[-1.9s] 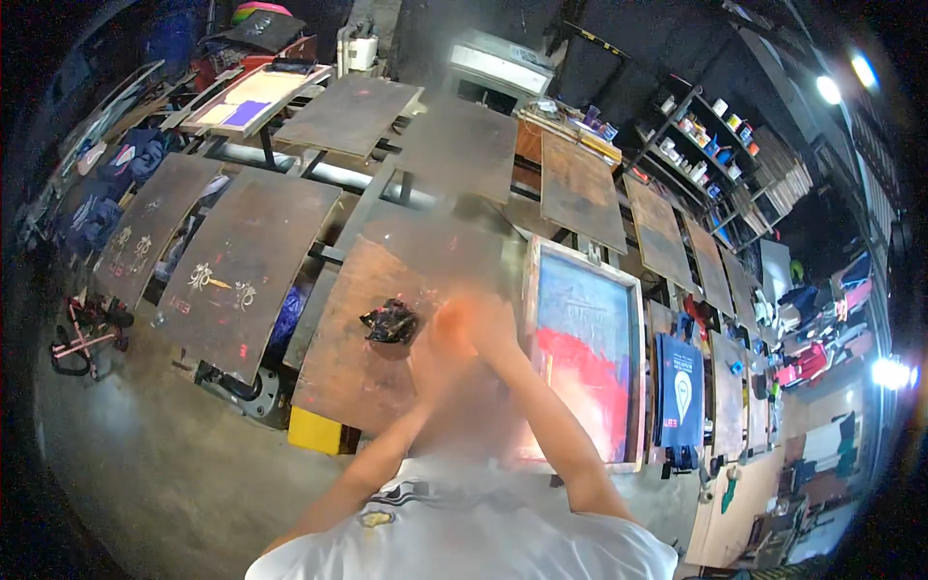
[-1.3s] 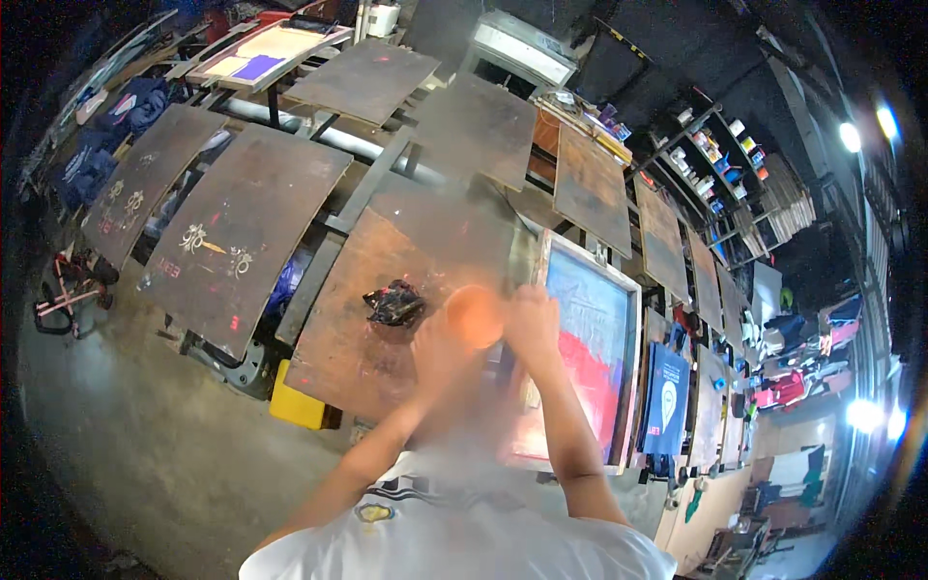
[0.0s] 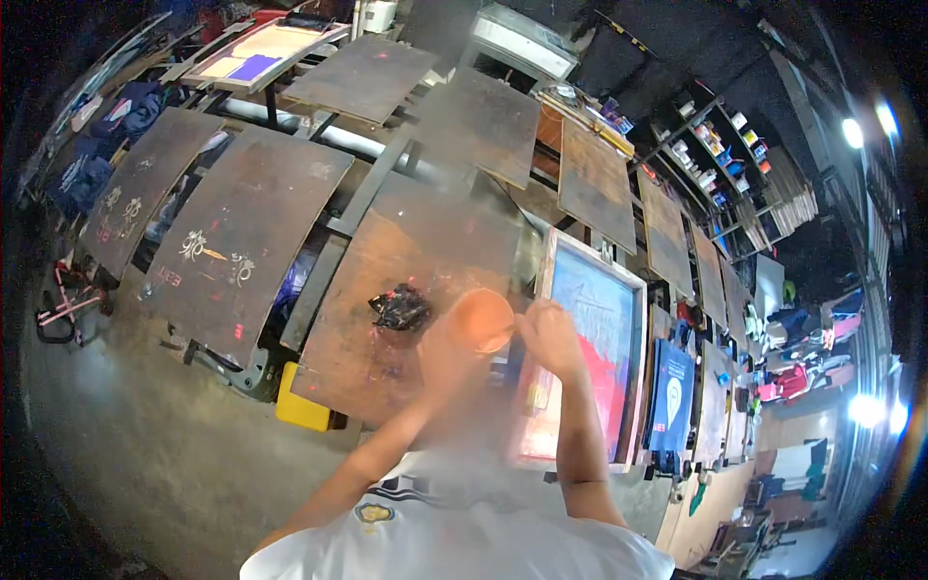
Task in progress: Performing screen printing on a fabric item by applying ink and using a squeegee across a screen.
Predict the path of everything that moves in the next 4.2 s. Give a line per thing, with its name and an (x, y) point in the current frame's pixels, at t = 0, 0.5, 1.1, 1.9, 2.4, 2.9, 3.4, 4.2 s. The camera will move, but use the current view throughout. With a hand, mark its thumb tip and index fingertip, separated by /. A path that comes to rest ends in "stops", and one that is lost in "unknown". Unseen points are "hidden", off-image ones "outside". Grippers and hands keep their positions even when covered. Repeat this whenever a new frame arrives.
ink stirring stick: (506, 329) hidden hidden (504, 295) stops
wooden squeegee: (531, 394) (531, 394) (541, 398) (555, 402) (589, 411) (575, 456) (575, 446) (583, 445)
left hand: (493, 358)/(451, 312) (494, 359)/(456, 313) (491, 361)/(456, 315) (474, 388)/(470, 369) (548, 400)/(567, 380) (561, 478)/(570, 456) (541, 469)/(550, 448) (551, 462)/(567, 442)
right hand: (515, 323)/(528, 323) (505, 309)/(519, 304) (502, 288)/(509, 293) (523, 376)/(544, 366) (594, 421)/(594, 413) (574, 470)/(570, 458) (589, 463)/(586, 452) (587, 464)/(584, 451)

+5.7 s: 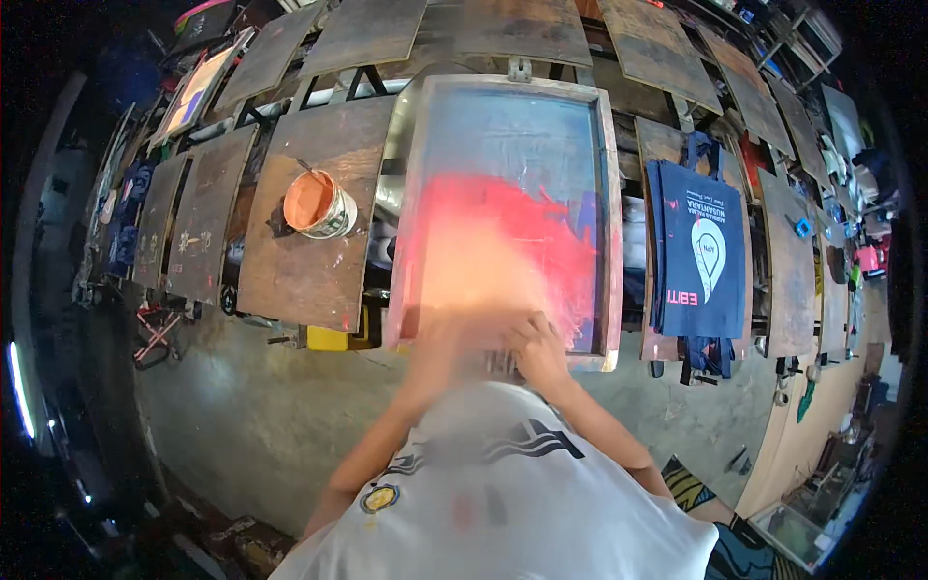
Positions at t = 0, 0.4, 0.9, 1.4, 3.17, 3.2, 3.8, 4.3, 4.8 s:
wooden squeegee: (481, 325) (480, 315) (478, 324) (479, 330) (478, 321) (479, 321) (459, 343) (455, 327) (453, 312)
left hand: (458, 354)/(466, 323) (460, 351)/(469, 318) (461, 356)/(463, 321) (477, 366)/(476, 325) (453, 344)/(455, 311) (453, 340)/(454, 308) (435, 365)/(439, 335) (430, 351)/(432, 319) (427, 344)/(427, 310)
right hand: (517, 348)/(505, 332) (512, 339)/(501, 323) (516, 337)/(502, 317) (522, 343)/(505, 321) (506, 333)/(496, 319) (505, 331)/(496, 316) (491, 357)/(476, 339) (480, 343)/(470, 324) (479, 336)/(467, 314)

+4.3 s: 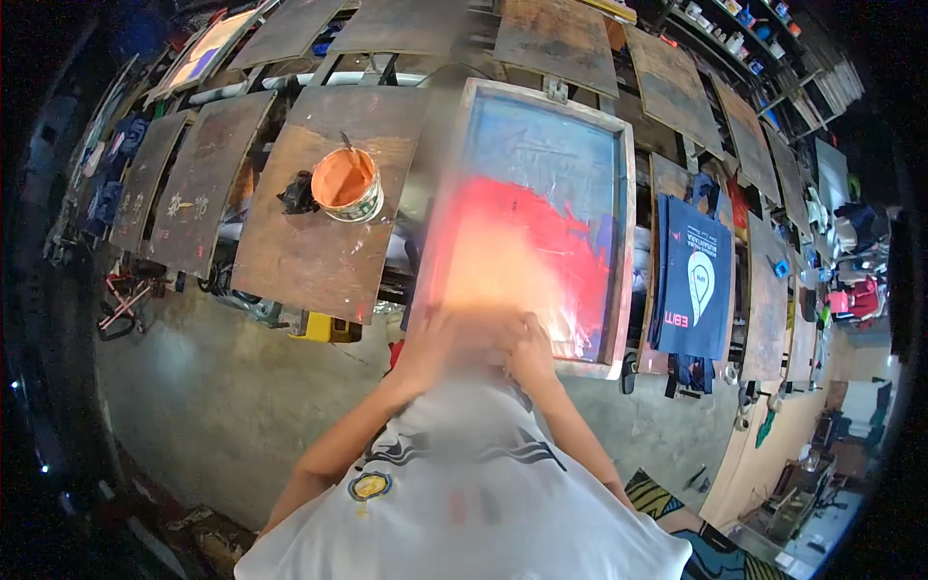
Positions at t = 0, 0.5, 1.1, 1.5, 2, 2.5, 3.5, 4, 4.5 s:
wooden squeegee: (477, 326) (477, 311) (484, 325) (489, 329) (482, 323) (483, 308) (495, 302) (504, 290) (501, 288)
left hand: (448, 348)/(454, 316) (445, 341)/(450, 307) (448, 341)/(460, 310) (454, 347)/(468, 316) (449, 354)/(460, 320) (463, 349)/(458, 317) (535, 366)/(512, 319) (528, 343)/(520, 320) (521, 333)/(519, 316)
right hand: (502, 344)/(494, 324) (501, 336)/(491, 314) (508, 343)/(502, 322) (516, 345)/(510, 327) (510, 342)/(501, 324) (514, 317)/(501, 307) (519, 273)/(496, 278) (496, 268)/(482, 269) (491, 267)/(481, 266)

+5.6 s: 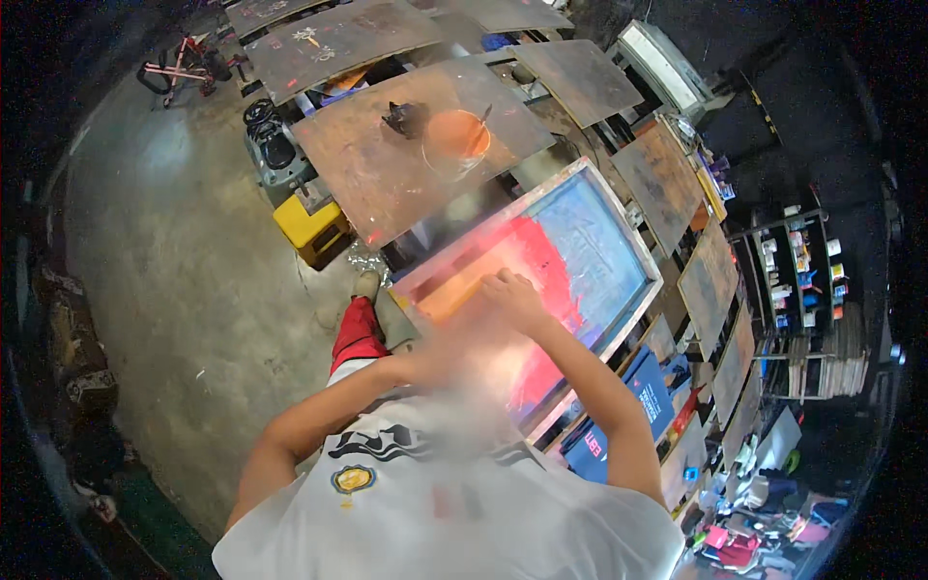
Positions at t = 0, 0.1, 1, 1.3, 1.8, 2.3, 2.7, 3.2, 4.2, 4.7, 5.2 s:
wooden squeegee: (467, 316) (462, 311) (463, 334) (455, 326) (448, 327) (452, 312) (487, 310) (518, 295) (484, 269) (495, 265) (482, 269)
left hand: (473, 374)/(457, 337) (471, 372)/(454, 334) (434, 351)/(451, 323) (420, 330)/(438, 308) (414, 329)/(434, 309) (412, 316)/(432, 295) (470, 298)/(494, 287) (503, 289)/(525, 275) (477, 270)/(489, 245) (498, 267)/(508, 244) (477, 270)/(485, 238)
right hand: (493, 297)/(482, 288) (487, 292)/(477, 280) (478, 365)/(479, 354) (466, 356)/(471, 345) (459, 355)/(464, 345) (459, 341)/(466, 331) (495, 345)/(502, 334) (510, 318)/(525, 323) (491, 295)/(499, 276) (500, 296)/(516, 285) (495, 288)/(508, 271)

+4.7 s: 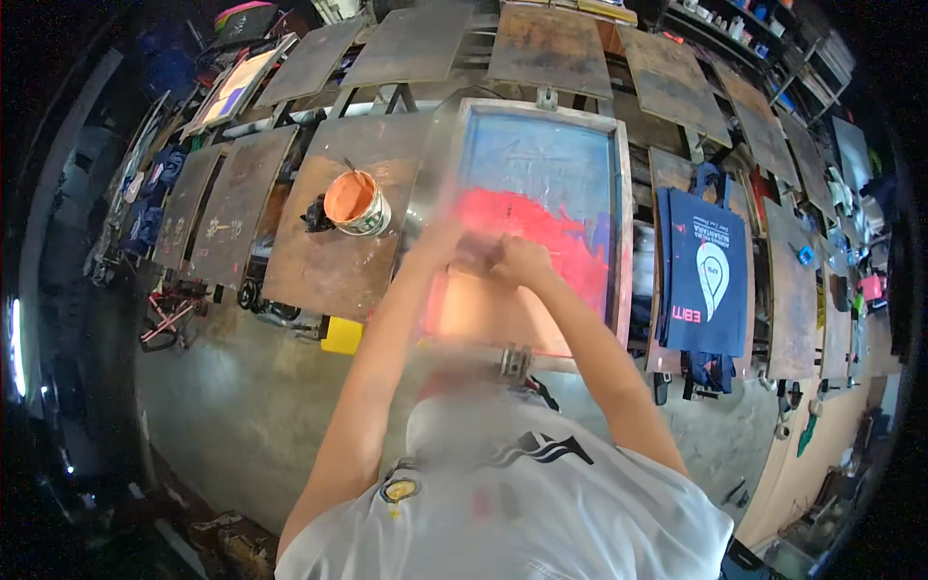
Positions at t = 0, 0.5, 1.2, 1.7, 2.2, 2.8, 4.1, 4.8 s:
wooden squeegee: (477, 251) (470, 264) (489, 258) (493, 261) (497, 264) (496, 262) (474, 300) (466, 279)
left hand: (479, 251)/(473, 226) (464, 269)/(448, 240) (478, 269)/(471, 240) (482, 269)/(478, 239) (486, 270)/(480, 243) (482, 268)/(476, 242) (465, 308)/(458, 281) (464, 291)/(455, 263)
right hand: (501, 270)/(509, 250) (493, 268)/(492, 245) (506, 275)/(516, 250) (509, 278)/(521, 254) (512, 281)/(524, 259) (508, 279)/(523, 257) (501, 314)/(504, 296) (496, 295)/(498, 274)

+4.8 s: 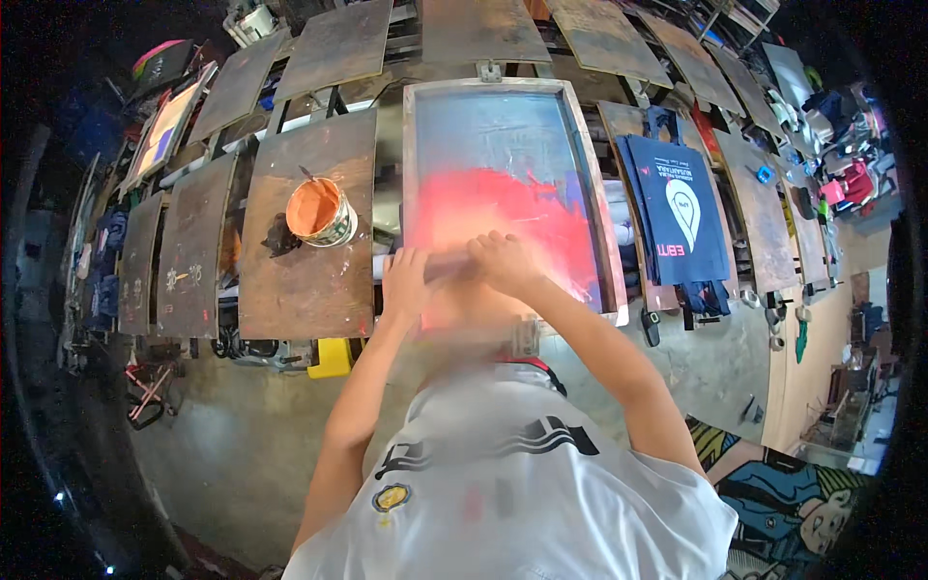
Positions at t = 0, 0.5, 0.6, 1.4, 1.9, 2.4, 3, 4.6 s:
wooden squeegee: (447, 267) (443, 286) (431, 276) (472, 309) (462, 312) (467, 303) (459, 289) (455, 308)
left hand: (447, 279)/(431, 253) (446, 299)/(420, 280) (435, 291)/(410, 272) (457, 324)/(444, 309) (447, 334)/(448, 307) (437, 313)/(442, 299) (432, 297)/(440, 280) (429, 309)/(436, 294)
right hand: (481, 275)/(478, 253) (472, 278)/(461, 259) (462, 270)/(451, 253) (493, 313)/(490, 301) (493, 319)/(486, 301) (494, 316)/(491, 301) (489, 302)/(489, 291) (486, 312)/(482, 297)

